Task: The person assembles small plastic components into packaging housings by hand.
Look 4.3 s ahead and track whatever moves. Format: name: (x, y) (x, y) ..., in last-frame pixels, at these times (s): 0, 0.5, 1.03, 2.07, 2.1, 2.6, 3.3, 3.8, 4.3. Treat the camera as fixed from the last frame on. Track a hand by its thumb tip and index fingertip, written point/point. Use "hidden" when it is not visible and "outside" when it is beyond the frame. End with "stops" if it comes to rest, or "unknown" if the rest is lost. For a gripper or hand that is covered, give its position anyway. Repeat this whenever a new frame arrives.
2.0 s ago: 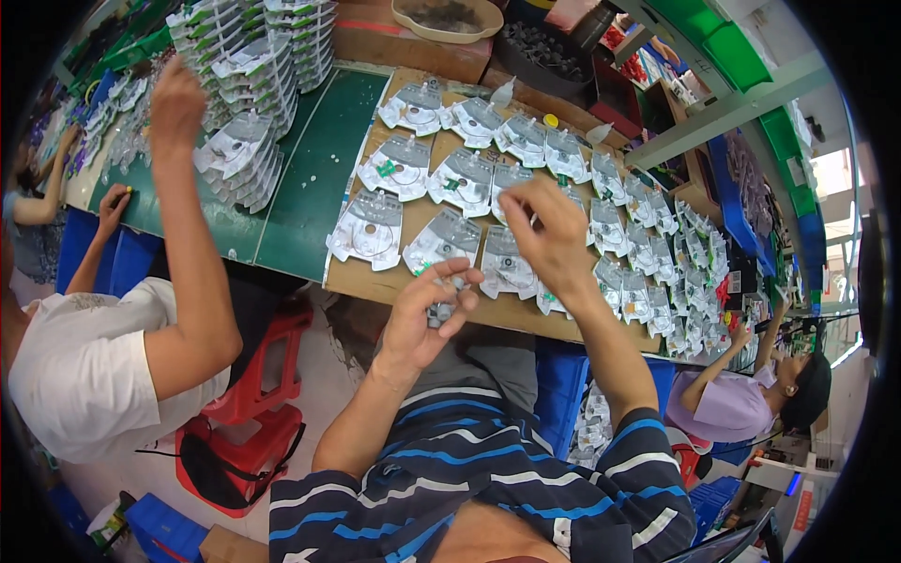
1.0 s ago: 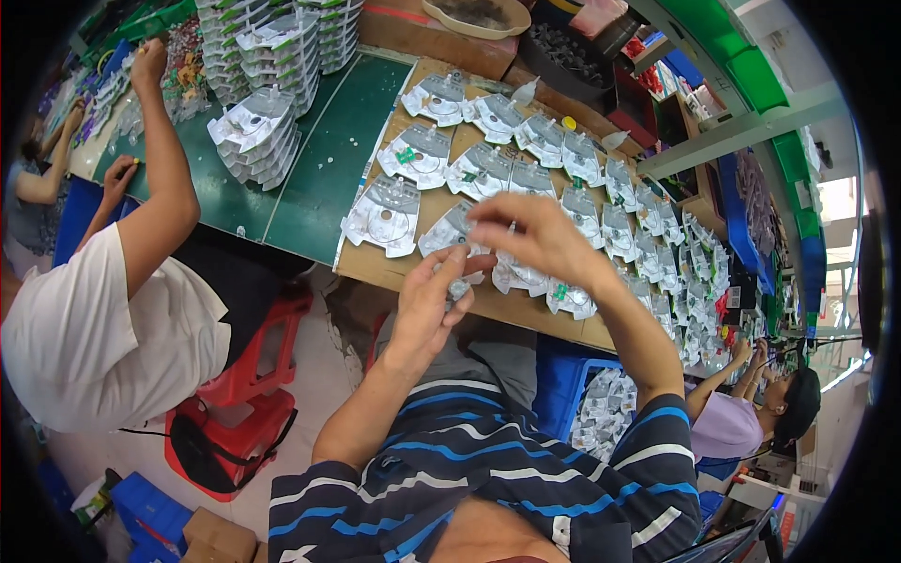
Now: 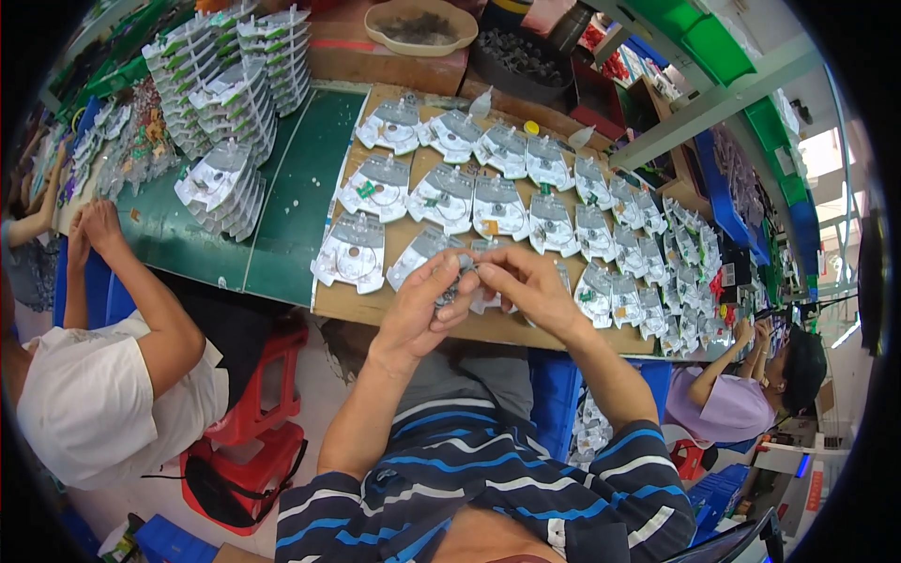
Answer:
handful of small grey gears with pins: (450, 287) (428, 290) (410, 312) (359, 318) (360, 319) (386, 314) (391, 329) (359, 320) (363, 323)
left hand: (450, 260)/(474, 259) (425, 258)/(447, 251) (405, 272)/(429, 270) (336, 281)/(366, 278) (339, 284)/(366, 281) (363, 276)/(399, 275) (389, 298)/(401, 281) (351, 296)/(369, 293) (351, 298)/(377, 292)
right hand: (486, 268)/(476, 266) (468, 125)/(473, 127) (458, 137)/(468, 135) (399, 129)/(405, 129) (398, 129)/(404, 130) (397, 121)/(403, 112) (414, 195)/(418, 194) (389, 190)/(396, 186) (376, 195)/(390, 183)

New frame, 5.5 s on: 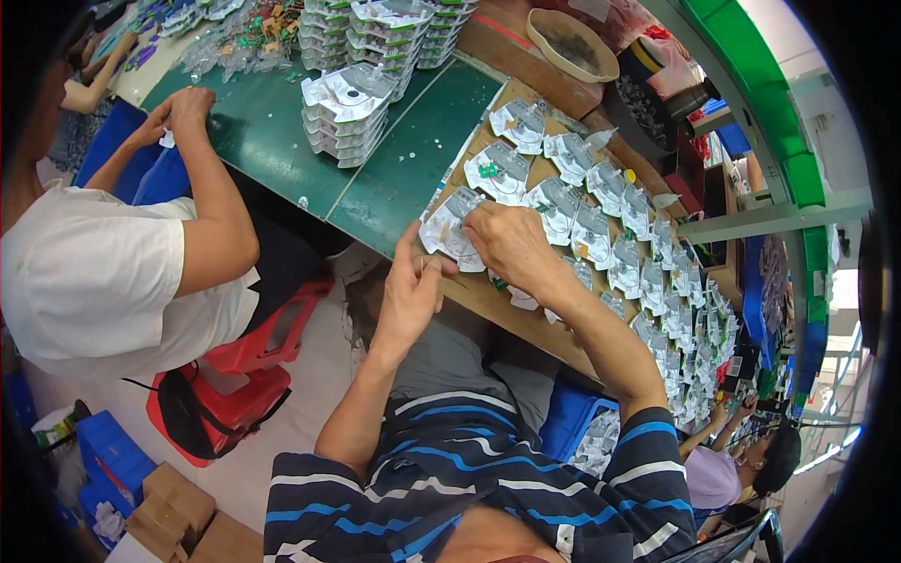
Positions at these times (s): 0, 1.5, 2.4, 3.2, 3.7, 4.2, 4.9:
bunch of small metal springs: hidden hidden hidden hidden hidden (694, 183) (604, 274)
left hand: (437, 262)/(419, 225) (590, 367)/(598, 345) (586, 374)/(591, 355) (592, 362)/(593, 352) (597, 346)/(600, 343) (635, 272)/(630, 266) (610, 246)/(618, 250)
right hand: (469, 231)/(475, 228) (681, 169)/(683, 174) (667, 158)/(662, 175) (677, 139)/(675, 156) (672, 149)/(673, 157) (700, 163)/(693, 164) (641, 276)/(640, 262)

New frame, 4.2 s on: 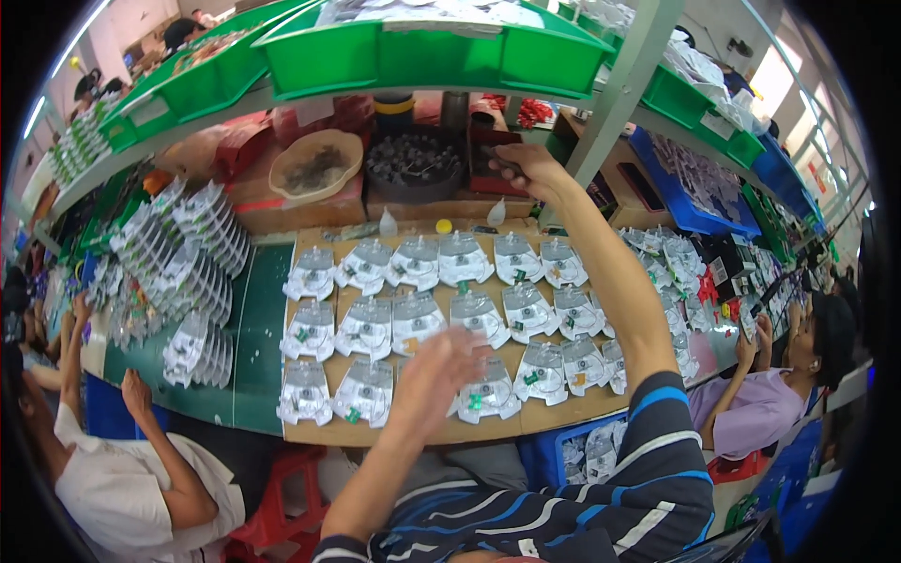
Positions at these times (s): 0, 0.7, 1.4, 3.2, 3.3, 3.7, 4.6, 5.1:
bunch of small metal springs: (510, 170) (464, 339) (494, 346) (548, 395) (548, 394) (543, 392) (530, 377) (523, 384)
left hand: (445, 342)/(462, 326) (448, 313)/(464, 307) (517, 343)/(517, 339) (566, 403)/(567, 399) (567, 403)/(568, 399) (563, 400)/(562, 395) (546, 385)/(550, 376) (545, 388)/(546, 379)
right hand: (499, 148)/(495, 154) (484, 323)/(475, 311) (548, 339)/(538, 335) (629, 369)/(632, 364) (630, 367)/(633, 362) (581, 392)/(578, 406) (616, 315)/(620, 315) (564, 381)/(563, 405)

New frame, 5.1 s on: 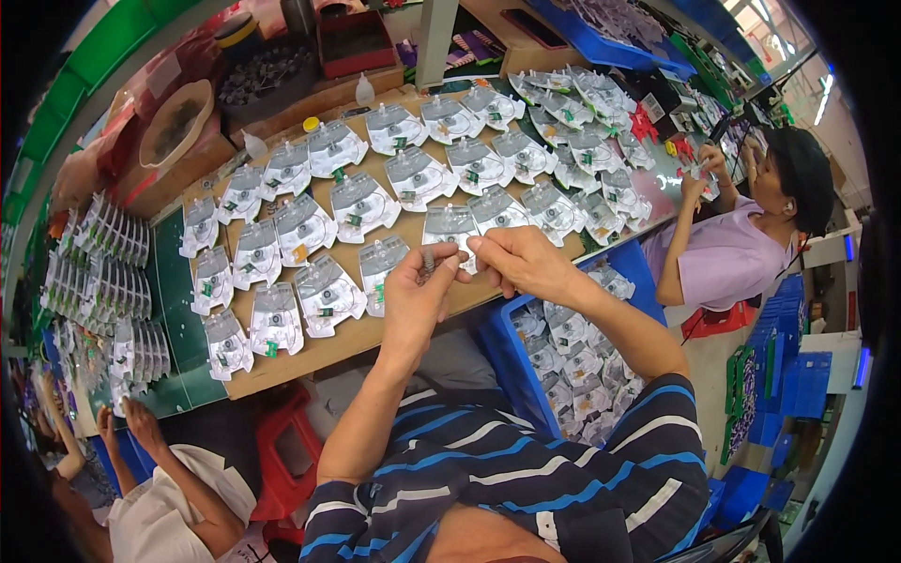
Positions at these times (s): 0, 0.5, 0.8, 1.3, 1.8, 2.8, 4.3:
bunch of small metal springs: (428, 260) (421, 241) (422, 252) (426, 250) (415, 260) (405, 256) (403, 256)
left hand: (454, 258)/(456, 248) (445, 233)/(446, 226) (441, 249)/(448, 240) (445, 258)/(457, 251) (434, 258)/(448, 254) (431, 253)/(432, 243) (422, 253)/(434, 252)
right hand: (471, 244)/(484, 273) (473, 241)/(468, 240) (520, 154)/(516, 144) (508, 115)/(507, 114) (498, 116)/(506, 115) (442, 203)/(458, 226) (458, 155)/(458, 150)

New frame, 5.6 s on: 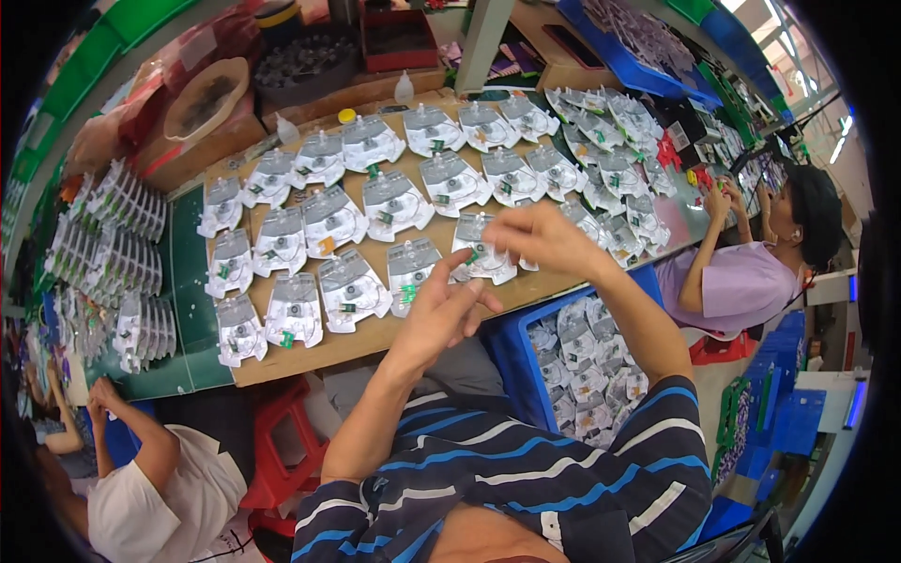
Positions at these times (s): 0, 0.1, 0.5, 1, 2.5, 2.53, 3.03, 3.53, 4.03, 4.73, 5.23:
bunch of small metal springs: hidden hidden hidden (502, 289) (485, 304) (486, 304) (471, 311) (465, 292) (458, 289) (449, 300) (453, 295)
left hand: (482, 282)/(473, 256) (487, 292)/(476, 260) (482, 294)/(490, 290) (506, 287)/(513, 290) (490, 301)/(492, 301) (490, 301)/(492, 301) (473, 291)/(471, 290) (470, 291)/(458, 279) (458, 285)/(466, 282) (452, 295)/(457, 291) (459, 287)/(463, 287)
right hand: (497, 238)/(499, 242) (484, 275)/(486, 280) (498, 295)/(496, 289) (523, 282)/(520, 295) (509, 298)/(513, 308) (499, 310)/(503, 323) (497, 327)/(504, 311) (482, 326)/(483, 313) (503, 270)/(506, 264) (468, 311)/(472, 302) (473, 318)/(474, 303)

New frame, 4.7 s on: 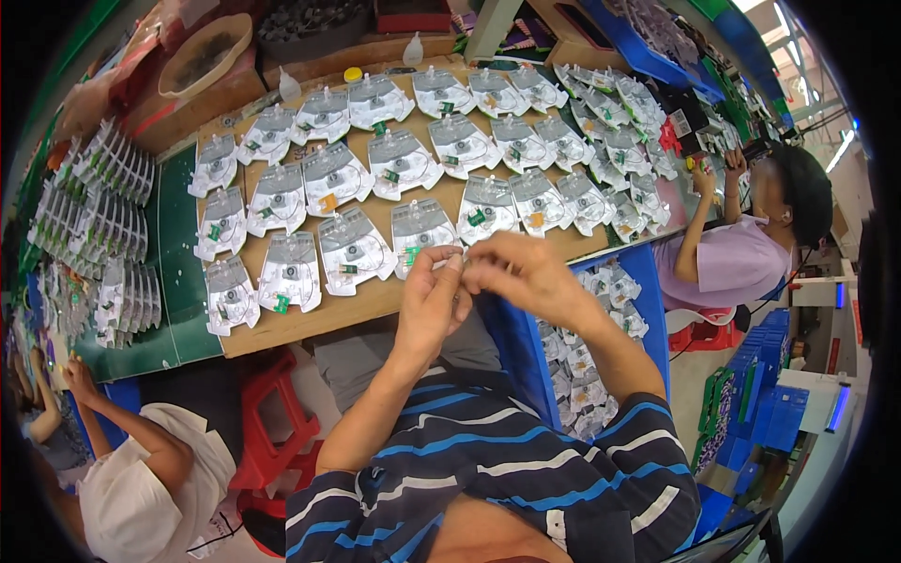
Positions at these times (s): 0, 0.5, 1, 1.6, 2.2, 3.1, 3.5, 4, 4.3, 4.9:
bunch of small metal springs: (453, 262) (456, 257) (443, 237) (418, 238) (444, 234) (427, 237) (423, 244) (394, 229) (397, 237) (385, 234)
left hand: (457, 256)/(461, 253) (463, 248)/(466, 249) (441, 238)/(457, 229) (415, 232)/(431, 228) (437, 233)/(448, 226) (420, 239)/(426, 230) (418, 247)/(423, 235) (393, 230)/(398, 220) (394, 239)/(394, 229) (387, 232)/(395, 232)
right hand: (476, 272)/(479, 263) (479, 280)/(481, 264) (480, 158)/(484, 153) (462, 211)/(467, 233) (462, 232)/(453, 232) (460, 104)/(465, 101) (457, 107)/(462, 104) (414, 165)/(433, 191) (409, 229)/(426, 250) (409, 147)/(413, 139)

